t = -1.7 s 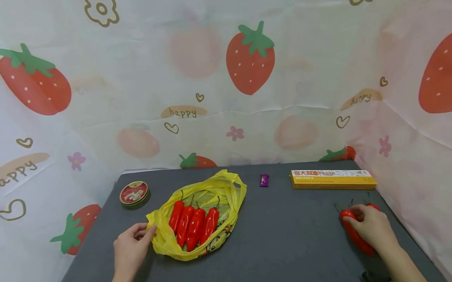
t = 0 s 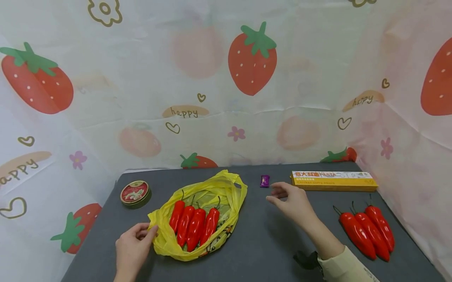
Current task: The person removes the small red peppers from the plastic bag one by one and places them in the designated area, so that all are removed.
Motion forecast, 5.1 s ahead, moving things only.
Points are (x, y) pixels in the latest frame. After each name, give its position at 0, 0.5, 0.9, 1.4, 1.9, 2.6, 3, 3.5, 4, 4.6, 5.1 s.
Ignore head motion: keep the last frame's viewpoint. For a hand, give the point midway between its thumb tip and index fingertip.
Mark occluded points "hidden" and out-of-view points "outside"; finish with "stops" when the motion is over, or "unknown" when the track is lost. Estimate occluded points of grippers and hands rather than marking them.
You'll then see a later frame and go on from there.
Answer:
red chili pepper: (210, 224) (210, 224) (210, 224) (210, 224) (209, 226) (215, 222) (215, 218) (229, 212) (267, 212) (304, 219) (327, 227)
right hand: (263, 189) (230, 197) (218, 204) (212, 213) (211, 216) (215, 207) (215, 201) (229, 194) (263, 193) (296, 198) (315, 206)

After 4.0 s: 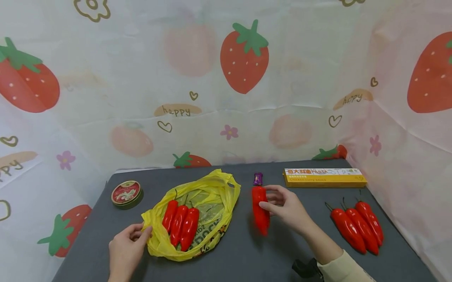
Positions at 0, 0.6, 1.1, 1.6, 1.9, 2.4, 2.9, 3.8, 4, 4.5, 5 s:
red chili pepper: (261, 210) (296, 216) (318, 223) (331, 228) (333, 229) stops
right hand: (256, 192) (289, 196) (307, 203) (317, 210) (319, 211) (319, 211) (289, 194) (239, 181) (229, 184) (210, 179) (197, 179)

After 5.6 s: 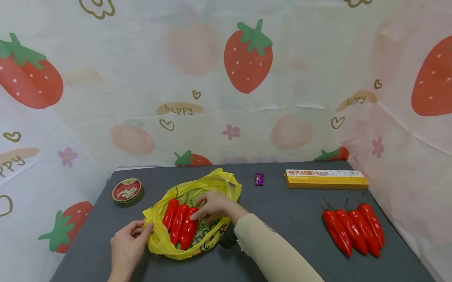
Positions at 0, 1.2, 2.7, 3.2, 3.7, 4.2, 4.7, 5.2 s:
red chili pepper: (189, 228) (202, 209) (301, 221) (324, 228) (323, 229) (326, 234) stops
right hand: (193, 206) (203, 187) (293, 201) (308, 209) (309, 210) (297, 202) (272, 193) (255, 190)

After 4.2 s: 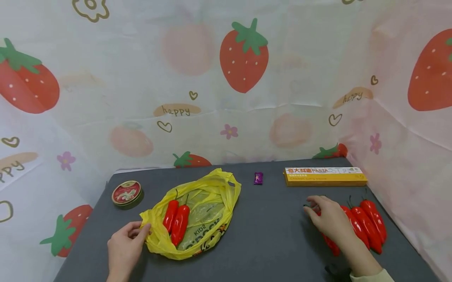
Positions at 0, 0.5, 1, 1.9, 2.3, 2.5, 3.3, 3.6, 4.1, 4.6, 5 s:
red chili pepper: (180, 225) (180, 225) (180, 225) (180, 225) (180, 225) (180, 225) (178, 228) (180, 228) (195, 218) (203, 218) (216, 217)
right hand: (297, 200) (271, 192) (254, 189) (217, 189) (201, 192) (196, 193) (182, 213) (183, 212) (190, 200) (198, 200) (210, 198)

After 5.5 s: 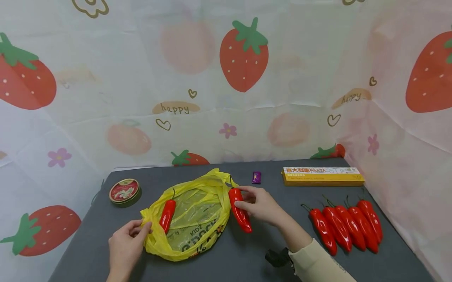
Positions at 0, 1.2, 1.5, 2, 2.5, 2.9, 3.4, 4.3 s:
red chili pepper: (239, 210) (295, 218) (302, 224) (300, 229) (303, 229) (307, 227) stops
right hand: (232, 192) (286, 201) (294, 207) (292, 213) (296, 216) (290, 213) (286, 207) (234, 185)

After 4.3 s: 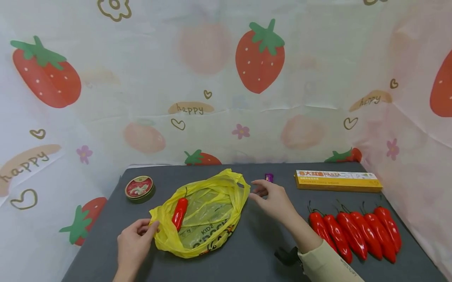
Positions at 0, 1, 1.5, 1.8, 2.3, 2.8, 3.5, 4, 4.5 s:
red chili pepper: (179, 214) (179, 214) (179, 214) (178, 216) (182, 211) (194, 196) (226, 195) (258, 204) (283, 221)
right hand: (245, 186) (191, 186) (181, 197) (180, 202) (184, 192) (194, 176) (223, 175) (253, 183) (276, 199)

